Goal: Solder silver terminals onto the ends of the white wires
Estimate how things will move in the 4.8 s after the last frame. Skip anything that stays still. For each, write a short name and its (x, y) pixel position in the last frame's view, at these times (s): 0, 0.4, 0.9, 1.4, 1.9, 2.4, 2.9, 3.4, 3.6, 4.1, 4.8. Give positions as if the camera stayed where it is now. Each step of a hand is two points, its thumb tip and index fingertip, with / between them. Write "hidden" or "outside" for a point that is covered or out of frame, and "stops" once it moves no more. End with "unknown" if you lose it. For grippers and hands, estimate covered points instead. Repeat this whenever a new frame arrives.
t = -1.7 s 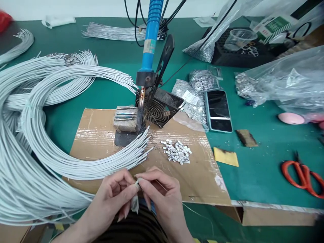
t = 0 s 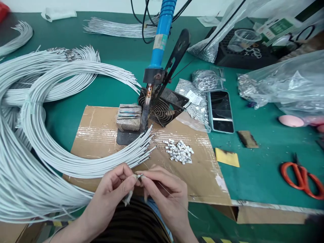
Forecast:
white wire: (136, 178) (137, 178) (138, 178) (127, 184) (129, 181) (136, 169) (124, 178) stops
thin solder wire: (167, 191) (168, 191) (168, 190) (168, 188) (179, 196) (163, 188) (174, 192) (171, 182) (170, 185) (172, 186) (170, 198)
left hand: (136, 174)/(134, 188) (137, 174)/(132, 188) (138, 174)/(134, 189) (140, 176)/(133, 191) (136, 175)/(135, 188) (137, 164)/(135, 178) (138, 170)/(136, 175) (136, 167)/(133, 174) (137, 167)/(134, 176) stops
right hand: (141, 177)/(136, 173) (141, 177)/(138, 174) (142, 177)/(138, 177) (141, 180)/(138, 188) (149, 173)/(144, 186) (139, 171)/(135, 174) (147, 172)/(139, 179) (147, 169)/(142, 170) (145, 173)/(140, 172) (145, 174)/(142, 175) (147, 176)/(143, 177)

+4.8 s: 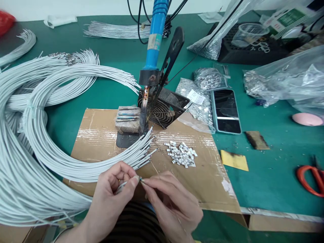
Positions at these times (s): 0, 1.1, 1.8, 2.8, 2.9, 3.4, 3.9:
white wire: (123, 184) (119, 161) (122, 163) (125, 164) (125, 164) (125, 163) (124, 161)
thin solder wire: (170, 206) (208, 168) (182, 162) (170, 170) (170, 170) (169, 170) (162, 164)
small silver terminal: hidden (174, 144) (160, 152) (142, 161) (143, 161) (143, 161) (143, 157)
left hand: (137, 172)/(134, 181) (135, 157)/(130, 160) (134, 155)/(131, 163) (136, 159)/(135, 164) (136, 160)/(135, 165) (138, 159)/(136, 165) (137, 156)/(136, 162)
right hand: (147, 181)/(142, 183) (178, 144)/(179, 145) (159, 152)/(159, 152) (145, 157)/(141, 158) (145, 158)/(141, 158) (146, 157)/(141, 158) (162, 152)/(152, 142)

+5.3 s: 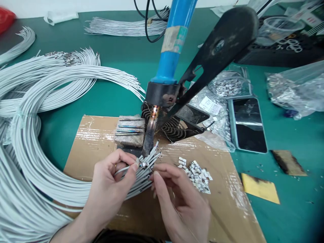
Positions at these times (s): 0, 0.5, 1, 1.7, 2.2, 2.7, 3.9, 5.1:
white wire: (123, 169) (124, 167) (124, 164) stops
thin solder wire: (166, 186) (159, 176) (157, 174) (160, 171) (159, 171) stops
left hand: (142, 165)/(136, 168) (144, 165)/(137, 166) (140, 157)/(138, 163) (140, 154)/(137, 160) (140, 154)/(136, 160) (142, 156)/(137, 162) stops
right hand: (156, 174)/(153, 169) (159, 174)/(161, 190) (157, 171)/(161, 187) (160, 166)/(164, 182) (159, 168)/(164, 185) (159, 168)/(163, 184) (157, 170)/(161, 186) (156, 169)/(160, 183)

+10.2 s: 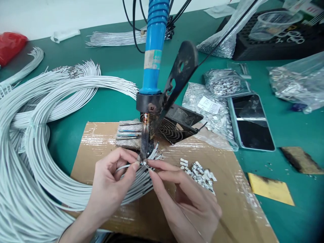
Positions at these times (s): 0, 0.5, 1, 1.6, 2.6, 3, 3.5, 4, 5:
white wire: (124, 167) (124, 167) (126, 187) (151, 242) outside stops
white wire: hidden hidden hidden hidden (152, 236) (148, 233) (147, 224) stops
thin solder wire: (165, 189) (164, 189) (174, 183) (263, 226) outside outside (193, 242) outside outside
small silver terminal: (144, 163) (145, 163) (149, 178) outside hidden hidden outside stops
left hand: (141, 163)/(139, 168) (142, 162)/(140, 167) (140, 176)/(138, 185) (131, 224)/(141, 217) (153, 228)/(149, 238) (148, 229)/outside (147, 219)/(149, 234) (150, 220)/(144, 236) (149, 222)/(139, 233)
right hand: (152, 172)/(152, 181) (152, 169)/(151, 180) (180, 179)/(157, 179) (278, 216)/(214, 198) (164, 239)/(154, 235) (151, 236)/(146, 229) (166, 218)/(161, 211) (152, 225)/(145, 220) (148, 228)/(144, 231)

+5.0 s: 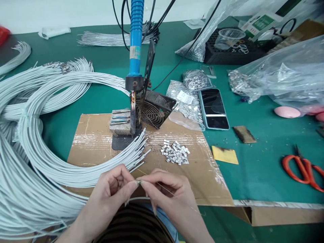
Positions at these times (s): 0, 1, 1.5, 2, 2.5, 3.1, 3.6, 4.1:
white wire: (136, 182) (134, 183) (124, 189) (131, 179) (121, 187) (116, 182) stops
thin solder wire: (166, 191) (165, 189) (167, 188) (162, 201) (179, 180) (187, 183) (164, 186) (165, 187)
left hand: (138, 178)/(131, 191) (136, 178)/(129, 190) (141, 177)/(135, 189) (137, 172)/(135, 178) (140, 180)/(136, 184) (136, 175)/(131, 180) (138, 177)/(131, 182) (139, 178)/(131, 183)
right hand: (138, 181)/(135, 185) (139, 181)/(137, 192) (141, 177)/(140, 186) (142, 179)/(136, 179) (155, 167)/(151, 175) (162, 160)/(160, 178) (139, 174)/(136, 179) (140, 175)/(137, 178)

